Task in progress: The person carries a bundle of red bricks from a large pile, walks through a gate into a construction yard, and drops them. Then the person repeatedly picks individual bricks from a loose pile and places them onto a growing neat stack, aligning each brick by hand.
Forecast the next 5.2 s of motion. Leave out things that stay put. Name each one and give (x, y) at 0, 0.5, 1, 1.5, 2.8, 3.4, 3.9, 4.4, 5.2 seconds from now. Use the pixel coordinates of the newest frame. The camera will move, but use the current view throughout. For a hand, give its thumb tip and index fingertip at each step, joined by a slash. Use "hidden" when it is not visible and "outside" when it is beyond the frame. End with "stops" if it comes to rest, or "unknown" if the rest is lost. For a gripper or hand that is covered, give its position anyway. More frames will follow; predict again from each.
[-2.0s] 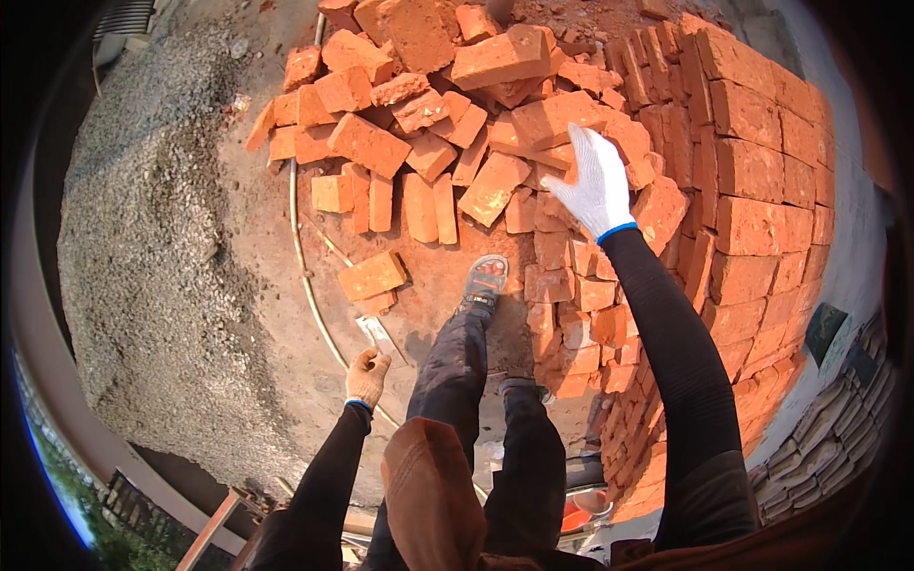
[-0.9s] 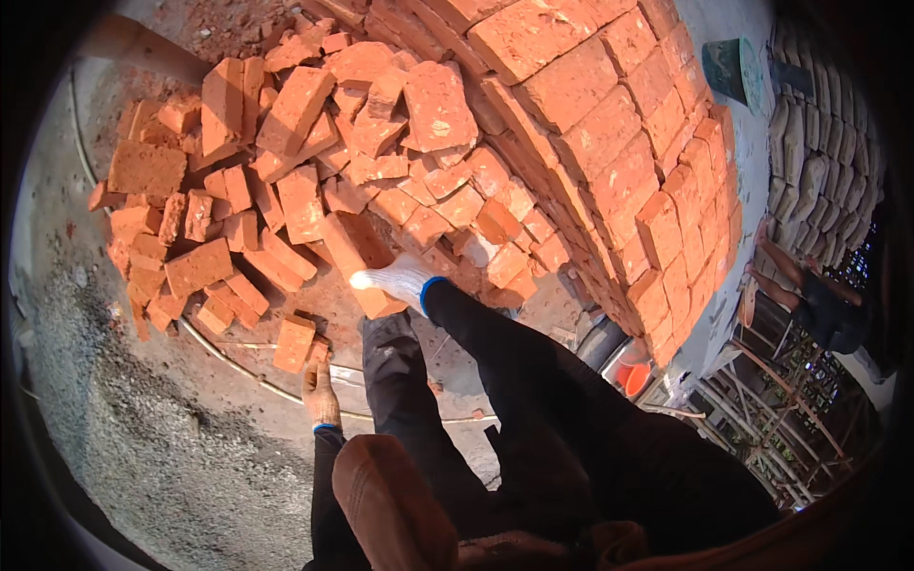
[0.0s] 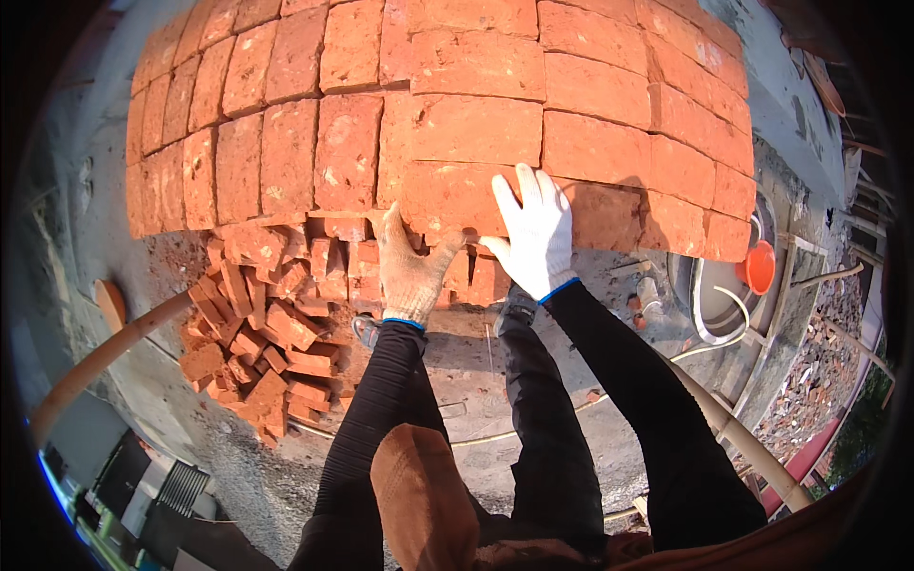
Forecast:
left hand: (459, 234)/(394, 203) (394, 293)/(357, 272) (382, 334)/(349, 309) (531, 429)/(508, 371) (449, 520)/(440, 497) (387, 537)/(380, 517) (343, 542)/(345, 537) (358, 536)/(365, 529) (319, 515)/(325, 509)
right hand: (486, 237)/(498, 178) (507, 336)/(529, 292) (666, 385)/(658, 386) (657, 403)/(653, 393) unknown

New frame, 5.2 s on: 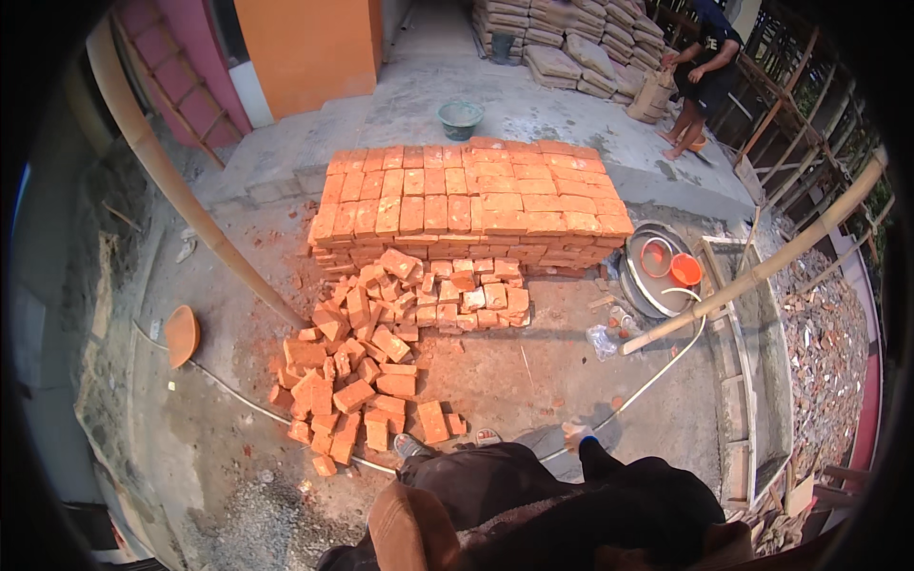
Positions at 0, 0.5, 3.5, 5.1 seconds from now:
left hand: (391, 480)/(394, 488) (268, 335)/(249, 343) unknown
right hand: (561, 421)/(563, 426) (524, 423)/(524, 425) (371, 317)/(386, 320) (551, 386)/(547, 392)

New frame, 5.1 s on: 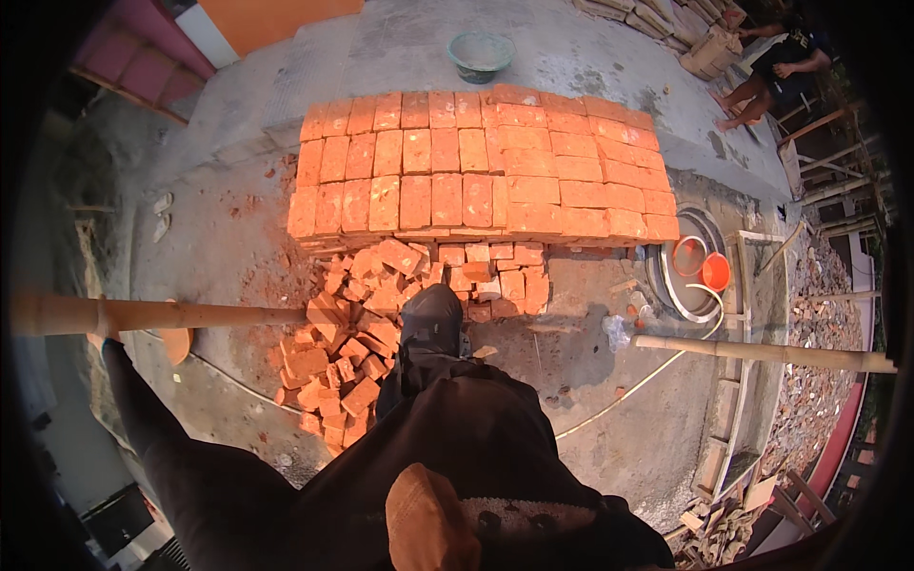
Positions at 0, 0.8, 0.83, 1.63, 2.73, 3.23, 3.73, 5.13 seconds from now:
red clay brick: hidden (535, 269) (529, 253) (454, 168) (461, 156) (455, 111) (454, 94) (465, 92)
red clay brick: hidden (524, 290) (518, 272) (440, 187) (450, 189) stops
left hand: (103, 290)/(93, 301) (93, 310)/(91, 338) (91, 310)/(87, 336) (387, 157)/(363, 155) (396, 157)/(371, 152) stops
right hand: (557, 427)/(551, 423) (529, 294)/(551, 287) (523, 279)/(547, 270) (458, 200)/(460, 163) (465, 178)/(469, 149) (465, 132)/(452, 107) (473, 108)/(457, 87) (459, 186)/(457, 167)

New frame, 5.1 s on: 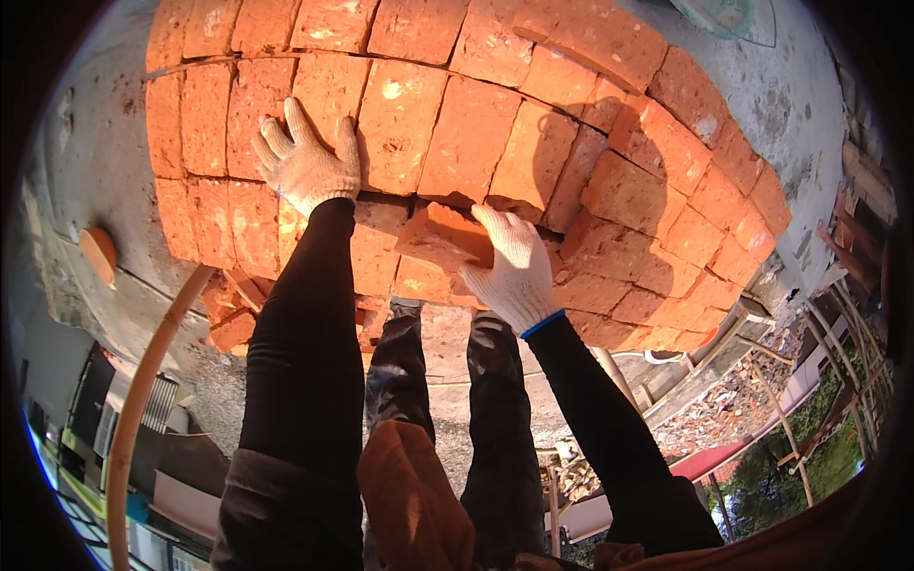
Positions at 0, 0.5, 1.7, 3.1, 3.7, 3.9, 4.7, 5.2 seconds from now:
red clay brick: (451, 243) (479, 207) (568, 91) stops
left hand: (344, 120)/(285, 100) (340, 122)/(284, 101) (341, 120)/(285, 100) (357, 413)/(354, 414) (356, 397)/(364, 384) (356, 409)/(363, 395) (344, 412)/(356, 398) (346, 407)/(355, 397)
right hand: (460, 270)/(474, 216) (475, 241)/(488, 179) (452, 255)/(485, 215) (425, 281)/(430, 272) (367, 358)/(363, 336) (354, 332)/(354, 302) (366, 332)/(373, 313) (339, 332)/(349, 303)

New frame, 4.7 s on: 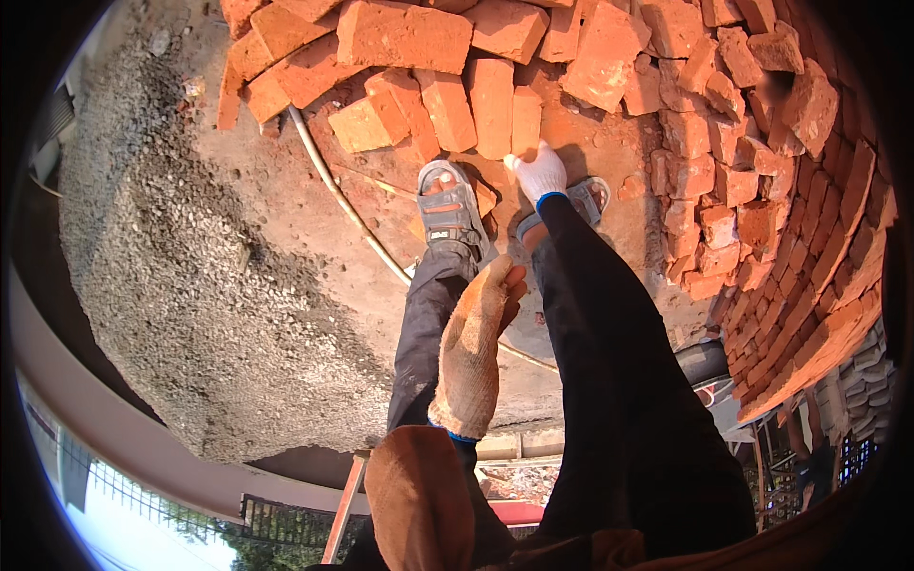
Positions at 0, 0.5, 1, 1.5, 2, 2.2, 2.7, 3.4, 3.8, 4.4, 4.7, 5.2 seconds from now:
red clay brick: (493, 107) (477, 94) (520, 126) (819, 280) (881, 263) (882, 262) (879, 261) (878, 243) (888, 254) hidden (876, 231) (881, 239)
red clay brick: (526, 121) (508, 101) (576, 138) (850, 364) (881, 363) hidden hidden hidden hidden hidden hidden hidden
left hand: (476, 282)/(495, 261) (469, 270)/(485, 258) (481, 256)/(485, 239) (670, 211)/(657, 183) unknown
right hand: (500, 158)/(527, 143) (457, 116)/(541, 96) (507, 146)/(563, 127) (801, 290)/(815, 290) (873, 257)/(872, 273) (873, 265)/(871, 274) (871, 274)/(869, 280) (873, 267)/(873, 233) unknown

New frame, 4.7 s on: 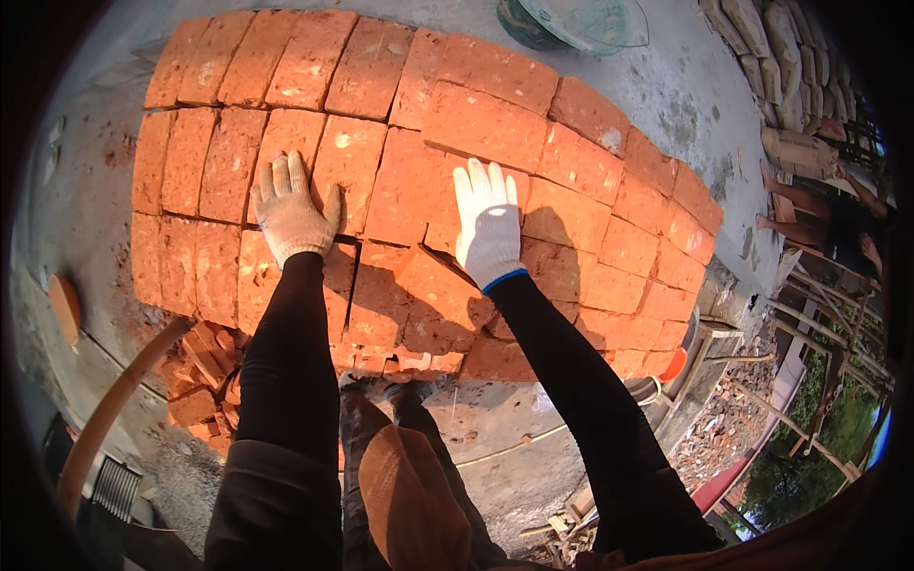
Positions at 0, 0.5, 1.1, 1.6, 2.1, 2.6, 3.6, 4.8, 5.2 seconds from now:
red clay brick: (444, 288) (444, 288) (442, 284) (460, 253) (458, 250) (457, 248) (457, 237) hidden hidden
left hand: (330, 186)/(290, 151) (329, 186)/(288, 152) (330, 184)/(290, 150) (331, 184)/(292, 148) (330, 182)/(291, 148) (331, 182)/(292, 147) (336, 178)/(292, 148) (319, 461)/(315, 465) (353, 459)/(325, 453)
right hand: (466, 222)/(464, 169) (418, 205)/(416, 167) (431, 318)/(445, 260) (458, 282)/(439, 250) (460, 291)/(471, 241) (470, 270)/(478, 225) (381, 318)/(384, 278) (345, 358)/(340, 342) (296, 383)/(313, 358)

